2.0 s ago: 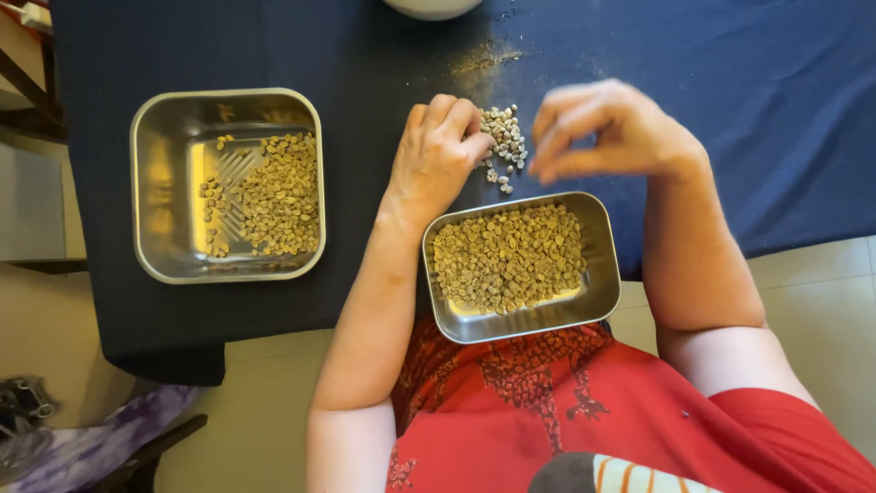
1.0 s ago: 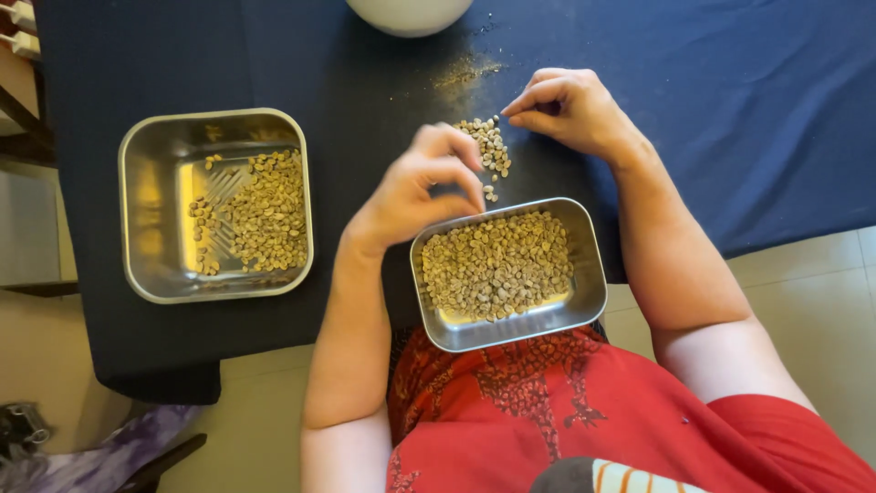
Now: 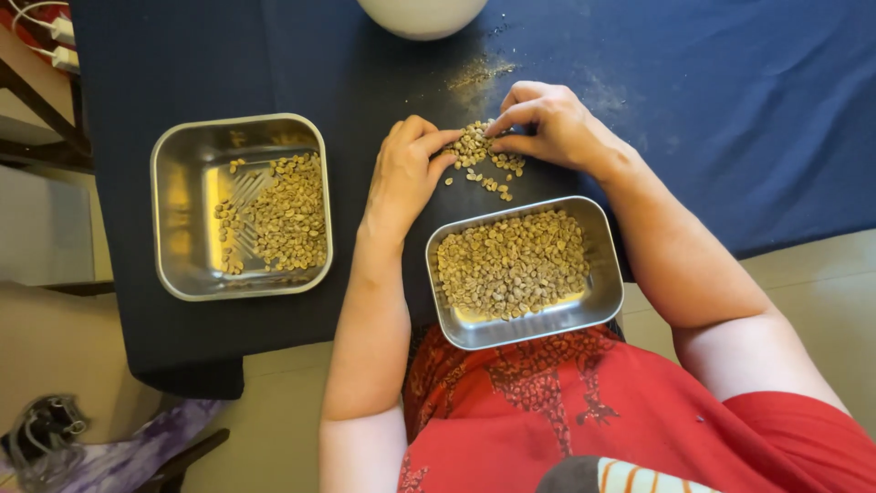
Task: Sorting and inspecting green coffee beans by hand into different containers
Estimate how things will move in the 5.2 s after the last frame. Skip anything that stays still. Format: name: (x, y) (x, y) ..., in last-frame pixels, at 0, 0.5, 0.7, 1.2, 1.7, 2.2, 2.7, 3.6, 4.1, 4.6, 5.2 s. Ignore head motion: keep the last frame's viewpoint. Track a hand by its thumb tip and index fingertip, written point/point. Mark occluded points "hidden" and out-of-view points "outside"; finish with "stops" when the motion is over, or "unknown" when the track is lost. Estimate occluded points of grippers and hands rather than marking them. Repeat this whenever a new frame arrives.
left hand: (454, 158)/(459, 131) (460, 164)/(465, 143) (462, 152)/(467, 144) (437, 133)/(442, 127) (462, 135)/(463, 127) (444, 133)/(452, 121) (450, 144)/(449, 139) (490, 212)/(484, 210) (448, 136)/(451, 126) (459, 155)/(466, 130) (447, 133)/(452, 120)
right hand: (491, 147)/(487, 136) (511, 162)/(516, 158) (503, 167)/(505, 162) (489, 158)/(498, 152) (503, 182)/(506, 178) (471, 136)/(465, 128) (471, 135)/(474, 134) (524, 169)/(529, 170) (520, 115)/(518, 110) (504, 134)/(504, 129) (497, 118)/(502, 117)

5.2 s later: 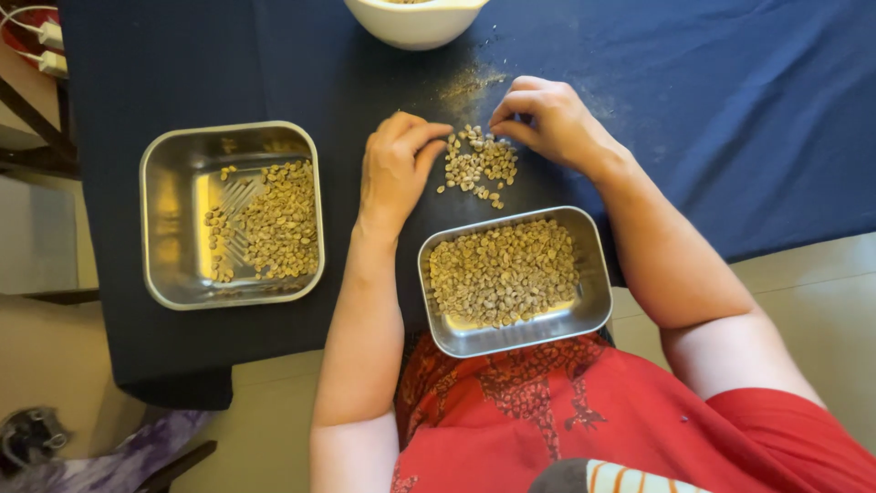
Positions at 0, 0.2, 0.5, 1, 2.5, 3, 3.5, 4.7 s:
left hand: (441, 142)/(446, 130) (438, 136)/(446, 125) (441, 139)/(454, 118) (453, 142)/(457, 132) (463, 154)/(458, 154) (466, 157)/(475, 153) (451, 153)/(460, 160) (437, 150)/(446, 149)
right hand: (491, 129)/(495, 128) (509, 185)/(511, 179) (482, 119)/(472, 110) (475, 131)/(471, 130) (498, 120)/(505, 121) (518, 119)/(518, 117) (497, 137)/(488, 132) (490, 142)/(488, 144)

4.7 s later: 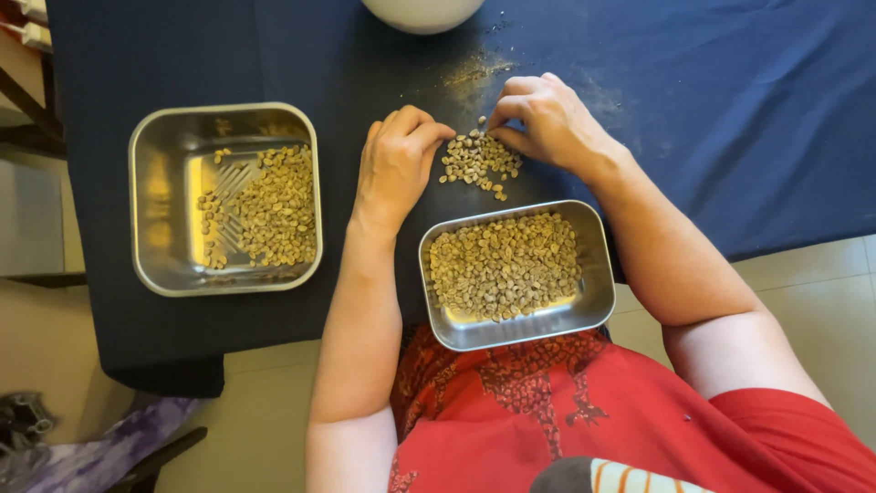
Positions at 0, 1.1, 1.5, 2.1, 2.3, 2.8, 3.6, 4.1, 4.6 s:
left hand: (441, 136)/(450, 135) (460, 163)/(464, 157) (460, 174)/(455, 165) (446, 155)/(449, 151) (451, 153)/(454, 147) (438, 136)/(449, 133) (450, 138)/(457, 130) (451, 133)/(456, 125) (469, 140)/(464, 137)
right hand: (495, 129)/(493, 131) (496, 159)/(494, 150) (504, 159)/(507, 153) (489, 170)/(493, 167) (485, 171)/(480, 163) (502, 125)/(496, 119) (489, 137)/(486, 132) (476, 145)/(481, 142) (510, 150)/(515, 146)

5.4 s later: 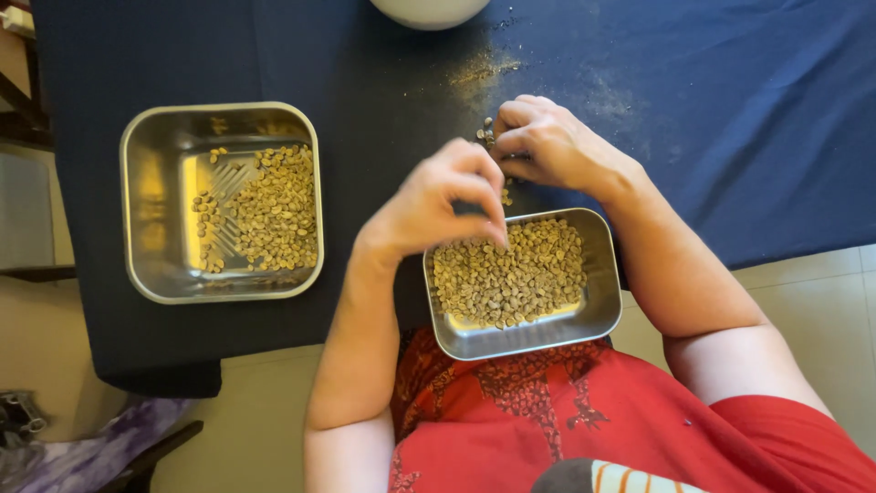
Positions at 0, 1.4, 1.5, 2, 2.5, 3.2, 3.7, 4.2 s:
left hand: (513, 238)/(500, 225) (456, 141)/(457, 141) (457, 137)/(455, 140) (472, 185)/(470, 179) (435, 139)/(444, 132) (452, 158)/(448, 155) (446, 148)/(440, 157) (442, 152)/(447, 160)
right hand: (494, 173)/(504, 166) (471, 150)/(474, 141) (473, 145)/(480, 140) (482, 144)/(487, 137) (519, 172)/(515, 167) (509, 128)/(501, 116) (523, 113)/(517, 103) (526, 115)/(521, 103)

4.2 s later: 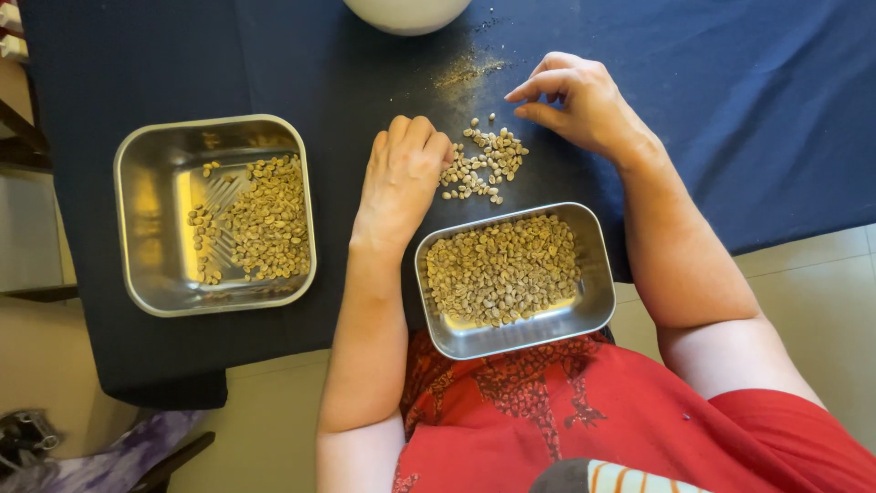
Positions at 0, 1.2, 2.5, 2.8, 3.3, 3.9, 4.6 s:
left hand: (434, 154)/(439, 161) (502, 249)/(496, 249) (464, 175)/(484, 190) (447, 154)/(464, 160) (472, 175)/(483, 177) (430, 143)/(442, 132) (436, 155)/(442, 152)
right hand: (515, 112)/(510, 101) (510, 127)/(500, 118) (507, 142)/(503, 138) (490, 170)/(476, 168) (513, 111)/(506, 105) (501, 136)/(495, 131) (494, 132)/(485, 127)

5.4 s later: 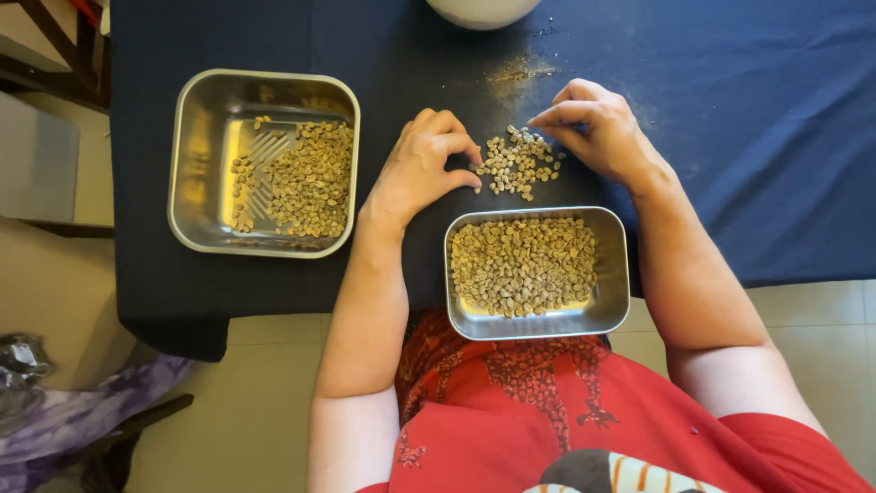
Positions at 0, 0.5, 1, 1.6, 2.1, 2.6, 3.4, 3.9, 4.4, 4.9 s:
left hand: (481, 187)/(476, 166) (475, 176)/(467, 157) (485, 159)/(476, 155) (477, 153)/(471, 149) (471, 155)/(468, 152) (492, 159)/(501, 154) (489, 200)/(476, 162) (484, 152)/(479, 141) (502, 215)/(502, 135) (501, 182)/(502, 163)
right hand: (541, 128)/(534, 126) (543, 148)/(542, 141) (514, 185)/(522, 177) (512, 186)/(520, 183) (545, 168)/(543, 163) (539, 172)/(542, 168) (548, 150)/(547, 147) (558, 180)/(559, 173) (520, 206)/(505, 132) (512, 180)/(518, 169)

